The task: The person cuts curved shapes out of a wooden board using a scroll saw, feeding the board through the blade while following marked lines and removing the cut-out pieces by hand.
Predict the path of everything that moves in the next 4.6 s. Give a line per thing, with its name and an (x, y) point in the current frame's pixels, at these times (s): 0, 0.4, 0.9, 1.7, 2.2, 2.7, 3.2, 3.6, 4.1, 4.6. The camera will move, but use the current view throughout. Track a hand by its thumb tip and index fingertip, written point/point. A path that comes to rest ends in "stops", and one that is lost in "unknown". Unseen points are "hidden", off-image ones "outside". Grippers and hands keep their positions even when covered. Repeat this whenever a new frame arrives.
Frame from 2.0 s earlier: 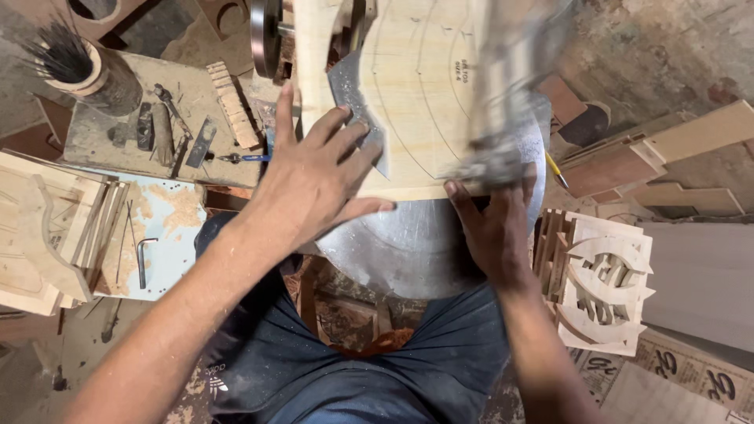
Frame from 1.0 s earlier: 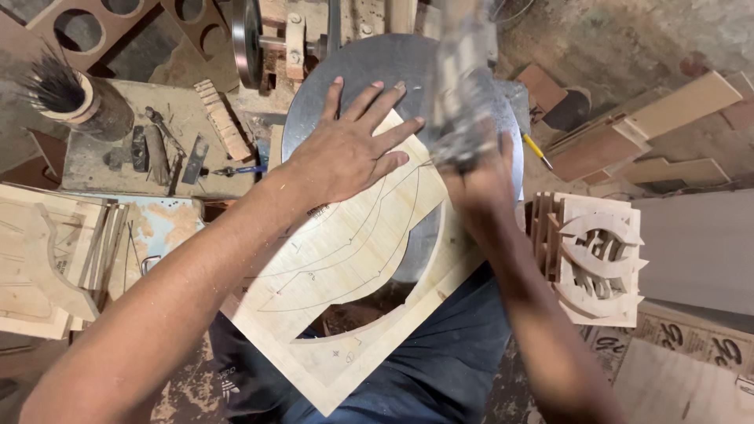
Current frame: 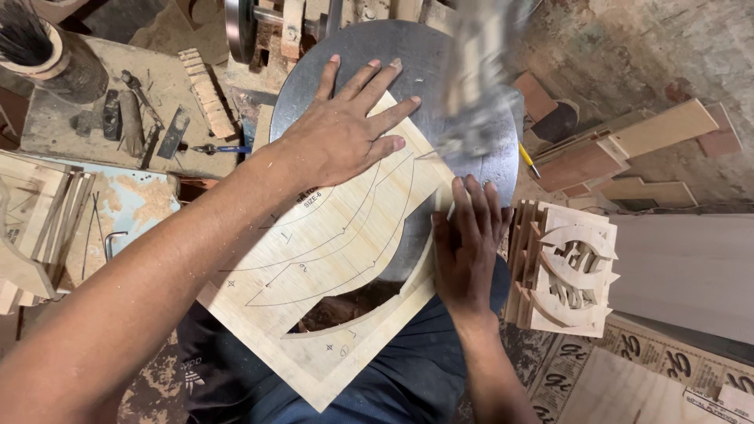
plywood board with marked curves: (344, 247) (339, 242) (345, 243) (351, 235) (361, 230) (361, 226) (358, 223) (356, 218) (360, 213) (366, 206)
left hand: (400, 142)/(413, 100) (405, 156)/(410, 98) (406, 151)/(407, 92) (405, 142)/(398, 78) (403, 136)/(392, 71) (401, 128)/(385, 62) (399, 124)/(381, 57) (397, 120)/(376, 52) (393, 112)/(366, 48) (389, 105)/(361, 43)
right hand: (438, 216)/(458, 182) (435, 215)/(455, 181) (438, 209)/(456, 177) (445, 198)/(463, 175) (449, 190)/(466, 172) (454, 181)/(457, 169) (453, 179)/(454, 157) (448, 176)/(457, 153) (440, 173)/(444, 147) (454, 158)/(466, 131)

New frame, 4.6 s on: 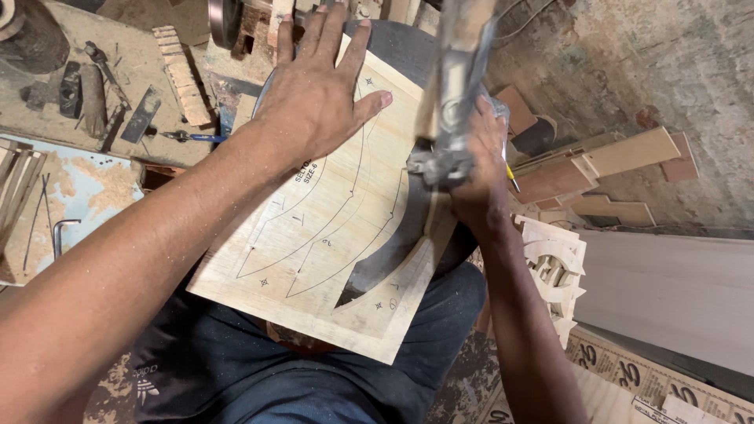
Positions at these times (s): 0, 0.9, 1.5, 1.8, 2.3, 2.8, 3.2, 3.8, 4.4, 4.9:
plywood board with marked curves: (351, 198) (355, 189) (354, 179) (355, 176) (357, 175) (354, 168) (355, 165) (360, 160) (378, 157) (378, 153)
left hand: (385, 93)/(359, 24) (387, 93)/(359, 15) (383, 85)/(357, 1) (381, 80)/outside (378, 76)/outside (375, 71)/outside (376, 68)/outside (392, 66)/(362, 1) (427, 68)/(405, 25) (428, 128)/(448, 63)
right hand: (445, 156)/(459, 129) (423, 210)/(446, 173) (427, 200)/(434, 196) (438, 191)/(442, 171) (439, 182)/(440, 161) (439, 178)/(453, 146) (439, 173)/(441, 154) (444, 180)/(456, 151) (437, 190)/(457, 161) (427, 206)/(453, 174)

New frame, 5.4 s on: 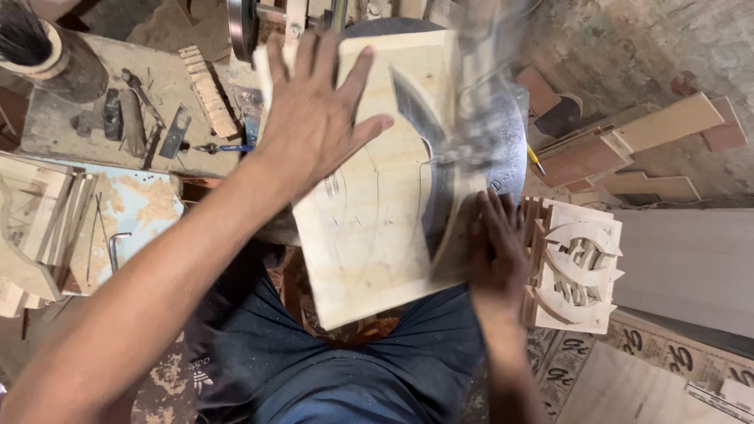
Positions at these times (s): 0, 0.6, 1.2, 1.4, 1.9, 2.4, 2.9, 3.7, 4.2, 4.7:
plywood board with marked curves: (379, 171) (381, 187) (381, 173) (381, 169) (381, 166) (383, 161) (381, 158) (380, 151) (376, 144) (371, 138)
left hand: (389, 121)/(363, 51) (369, 153)/(348, 100) (382, 129)/(381, 77) (388, 123)/(390, 71) (393, 159)/(392, 112) (399, 150)/(395, 98) (398, 145)/(392, 92) (397, 137)/(389, 86) (394, 132)/(382, 81) (389, 125)/(373, 74)
right hand: (481, 226)/(483, 199) (501, 190)/(495, 167) (484, 221)/(489, 193) (478, 229)/(486, 199) (485, 215)/(488, 186) (484, 211)/(490, 183) (486, 205)/(487, 176) (491, 193)/(492, 170) (495, 183)/(490, 159) (492, 174)/(488, 159)

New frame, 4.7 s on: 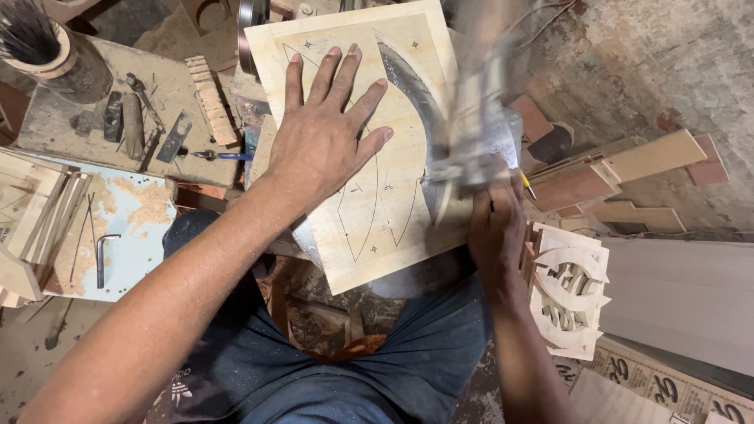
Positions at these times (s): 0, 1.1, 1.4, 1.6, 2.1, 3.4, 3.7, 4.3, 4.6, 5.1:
plywood board with marked curves: (370, 144) (368, 134) (365, 133) (365, 129) (358, 121) (355, 113) (354, 111) (355, 107) stops
left hand: (389, 133)/(377, 82) (386, 121)/(374, 70) (382, 117)/(369, 67) (378, 121)/(365, 78) (395, 173)/(395, 133) (394, 160)/(393, 122) (393, 157)/(392, 120) (396, 154)/(393, 115) (396, 151)/(391, 110) (397, 148)/(392, 108)
right hand: (484, 188)/(481, 173) (488, 168)/(481, 142) (488, 163)/(479, 141) (484, 161)/(494, 128) (467, 161)/(483, 131) (474, 148)/(509, 115) (494, 124)/(516, 94) (493, 113)/(501, 80) (504, 103)/(495, 84) (491, 103)/(484, 85)

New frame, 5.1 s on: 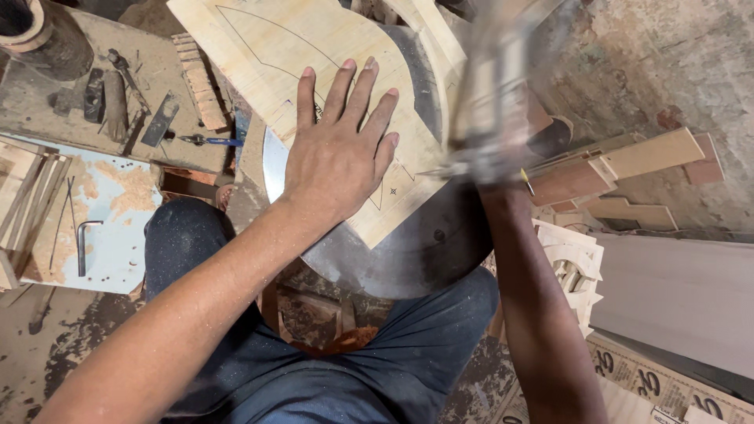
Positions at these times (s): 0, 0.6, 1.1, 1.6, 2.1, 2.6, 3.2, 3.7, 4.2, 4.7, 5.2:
plywood board with marked curves: (349, 88) (342, 89) (345, 96) (292, 148) (340, 254) (365, 264) (364, 257) (362, 255) (359, 251) (360, 243) (344, 240)
left hand: (394, 137)/(389, 94) (404, 146)/(388, 85) (398, 124)/(375, 69) unknown
right hand: (493, 90)/(486, 71) (482, 106)/(489, 88) (405, 196)/(444, 163) (419, 194)/(428, 163) (444, 171)/(431, 151) (438, 161)/(436, 127) (438, 153)/(440, 121) (443, 144)/(453, 112) (443, 135)/(449, 110) (461, 131)/(452, 115) (445, 128)/(439, 107)

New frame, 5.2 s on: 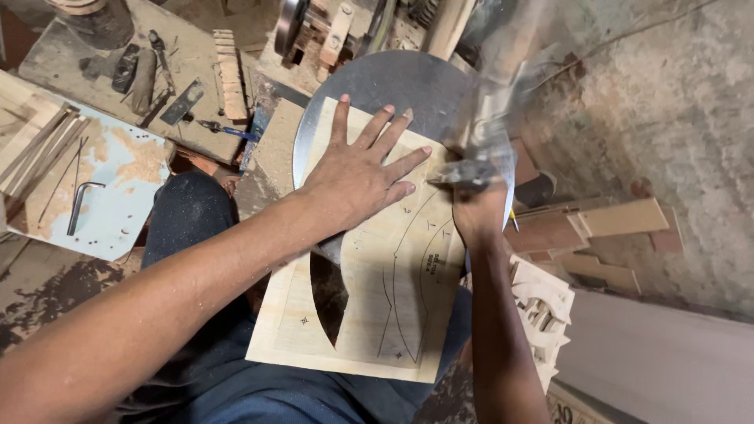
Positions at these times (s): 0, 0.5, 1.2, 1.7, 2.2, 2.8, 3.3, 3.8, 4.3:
plywood board with marked curves: (363, 245) (368, 242) (371, 241) (395, 220) (441, 212) (424, 250) (384, 260) (383, 237) (385, 239)
scroll saw upper arm with blade clamp: (495, 100) (495, 100) (495, 100) (495, 100) (495, 100) (495, 100) (487, 135) (509, 113) (596, 108)
left hand: (412, 189)/(427, 150) (410, 187)/(425, 149) (419, 187)/(425, 112) (372, 196)/(374, 149) (75, 170)/(21, 150) (26, 135)/outside (430, 222)/(429, 195) (434, 201)/(439, 185) (395, 208)/(392, 152)
right hand: (469, 159)/(465, 140) (460, 191)/(459, 180) (433, 327)/(417, 312) (444, 334)/(441, 320) (469, 282)/(463, 271) (540, 124)/(535, 108) (453, 243)/(455, 228) (541, 82)/(580, 51) (684, 135)/(660, 73)

